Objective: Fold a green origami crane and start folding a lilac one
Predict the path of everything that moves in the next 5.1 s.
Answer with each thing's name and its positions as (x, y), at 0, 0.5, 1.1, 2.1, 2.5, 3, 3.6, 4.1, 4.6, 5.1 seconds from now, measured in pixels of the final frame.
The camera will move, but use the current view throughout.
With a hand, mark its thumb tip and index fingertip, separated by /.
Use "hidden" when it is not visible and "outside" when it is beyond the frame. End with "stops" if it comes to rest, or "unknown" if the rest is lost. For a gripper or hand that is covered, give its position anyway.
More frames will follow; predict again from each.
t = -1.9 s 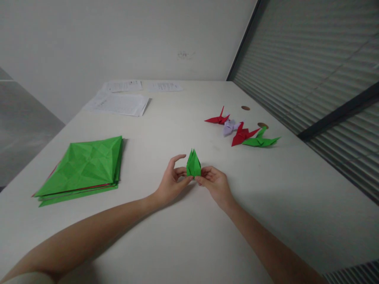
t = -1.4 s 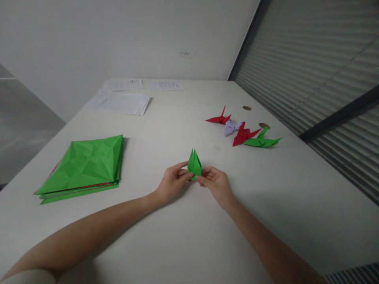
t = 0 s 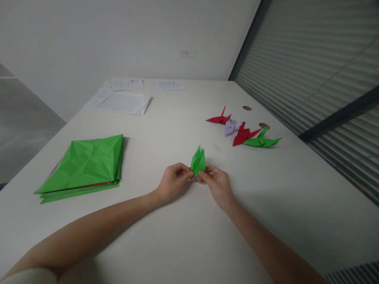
partly folded green paper crane: (198, 163) (198, 163) (195, 165) (196, 171) (195, 177) (194, 177) (193, 180) (200, 169) (196, 169) (193, 163)
left hand: (195, 173)/(191, 175) (198, 176)/(192, 164) (200, 181)/(197, 176) (201, 185)/(195, 185) (196, 175)/(190, 180) (195, 170)/(195, 173) (195, 170)/(196, 167) (195, 174)/(193, 169) (201, 183)/(197, 180) (197, 178)/(194, 176)
right hand: (198, 171)/(201, 172) (199, 171)/(201, 173) (196, 175)/(200, 175) (197, 178)/(204, 181) (195, 181)/(203, 184) (190, 188)/(198, 196) (189, 190)/(200, 200) (197, 177)/(201, 189) (199, 171)/(199, 178) (196, 179)/(198, 177)

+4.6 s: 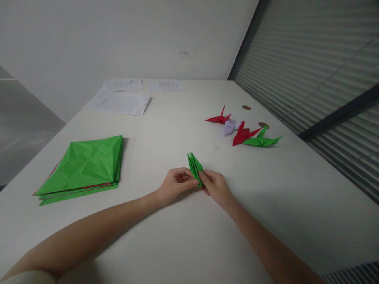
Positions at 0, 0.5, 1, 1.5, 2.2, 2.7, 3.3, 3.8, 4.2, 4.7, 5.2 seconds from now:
partly folded green paper crane: (195, 170) (192, 163) (194, 165) (194, 170) (194, 172) (193, 173) (191, 175) (191, 176) (191, 177) (189, 178) (194, 183)
left hand: (200, 184)/(196, 180) (196, 178)/(193, 176) (195, 175)/(193, 174) (195, 180)/(191, 176) (196, 175)/(192, 173) (192, 168)/(189, 171) (190, 166)/(189, 169) (190, 167)/(191, 170) (190, 165)/(190, 172) (190, 166)/(189, 171) (192, 169)/(191, 174)
right hand: (198, 171)/(198, 179) (195, 180)/(197, 177) (200, 174)/(198, 175) (198, 175)/(199, 174) (197, 176)/(199, 163) (196, 178)/(197, 167) (196, 180)/(192, 167) (196, 180)/(191, 166) (196, 181)/(190, 167) (194, 182)/(189, 168) (194, 176)/(194, 185)

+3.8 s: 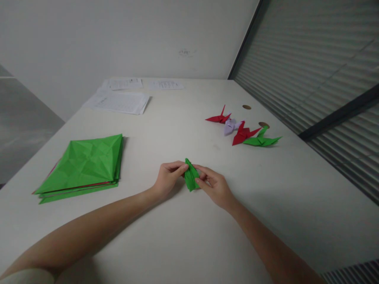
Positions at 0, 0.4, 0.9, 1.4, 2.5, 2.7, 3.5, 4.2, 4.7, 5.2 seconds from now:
partly folded green paper crane: (191, 175) (191, 176) (189, 178) (194, 182) (194, 176) (194, 176) (191, 174) (192, 173) (193, 171) (193, 167)
left hand: (190, 166)/(191, 169) (190, 164)/(190, 171) (190, 165)/(189, 170) (192, 168)/(191, 173) (192, 167)/(190, 173) (192, 166)/(189, 173) (189, 162)/(184, 170) (192, 164)/(188, 169) (194, 172)/(194, 182) unknown
right hand: (196, 179)/(191, 165) (196, 180)/(190, 166) (194, 181)/(189, 167) (194, 175)/(194, 184) (188, 187)/(192, 188) (188, 186)/(192, 187) (194, 175)/(191, 186) (193, 178)/(193, 189) (194, 177)/(189, 189) (196, 173)/(193, 182)

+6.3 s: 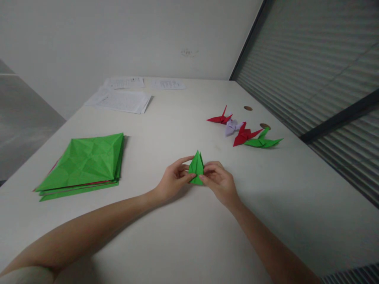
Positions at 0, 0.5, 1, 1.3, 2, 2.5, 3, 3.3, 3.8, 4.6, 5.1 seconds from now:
partly folded green paper crane: (197, 170) (199, 164) (197, 167) (198, 167) (197, 172) (195, 173) (196, 178) (200, 172) (194, 164) (197, 171) (197, 171)
left hand: (198, 176)/(195, 158) (198, 180)/(199, 168) (197, 175)/(195, 175) (195, 171)/(195, 172) (197, 175)/(195, 167) (198, 177)/(190, 163) (200, 180)/(196, 168) (195, 177)/(190, 167) (197, 177)/(190, 170) (196, 178)/(190, 167) (197, 177)/(195, 169)
right hand: (200, 176)/(203, 173) (200, 175)/(201, 168) (201, 177)/(199, 173) (201, 177)/(199, 174) (199, 173)/(205, 169) (198, 174)/(203, 167) (196, 177)/(201, 179) (199, 174)/(205, 178) (200, 177)/(194, 172) (199, 175)/(204, 170) (200, 175)/(201, 169)

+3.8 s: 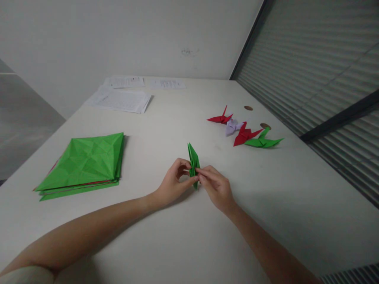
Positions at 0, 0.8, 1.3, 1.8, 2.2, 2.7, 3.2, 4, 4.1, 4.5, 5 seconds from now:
partly folded green paper crane: (194, 164) (197, 170) (197, 171) (197, 174) (198, 173) (197, 172) (198, 173) (199, 177) (198, 177) (199, 175) (204, 173)
left hand: (198, 177)/(190, 170) (197, 177)/(190, 167) (198, 177)/(195, 169) (197, 175)/(194, 172) (195, 169)/(195, 171) (197, 175)/(194, 167) (197, 173)/(194, 167) (199, 177)/(196, 173) (200, 176)/(196, 175) (199, 174)/(192, 179) (203, 187)/(194, 191)
right hand: (200, 177)/(194, 171) (200, 175)/(204, 170) (200, 175)/(201, 169) (198, 176)/(197, 174) (201, 175)/(198, 174) (198, 175)/(203, 167) (199, 173)/(200, 173) (196, 177)/(198, 179) (197, 176)/(199, 179) (198, 175)/(201, 178) (202, 172)/(200, 175)

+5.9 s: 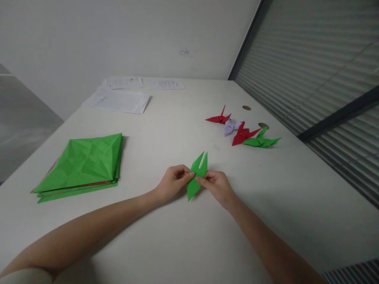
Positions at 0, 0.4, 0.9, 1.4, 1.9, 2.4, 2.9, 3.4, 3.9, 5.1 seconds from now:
partly folded green paper crane: (197, 175) (195, 171) (192, 178) (190, 189) (190, 192) (186, 194) (187, 194) (189, 194) (187, 195) (185, 190)
left hand: (198, 174)/(192, 179) (195, 170)/(191, 175) (198, 173)/(194, 174) (199, 185)/(202, 183) (202, 185)/(196, 185) (202, 186)/(197, 186) (202, 186)/(195, 188) (202, 186)/(195, 185) (202, 186)/(195, 185) (200, 177)/(195, 178)
right hand: (196, 178)/(198, 183) (198, 173)/(199, 179) (197, 176)/(199, 184) (204, 172)/(201, 167) (202, 182)/(204, 178) (205, 184)/(205, 185) (207, 185)/(205, 184) (205, 178)/(205, 182) (203, 181)/(203, 184) (201, 179)/(197, 180)

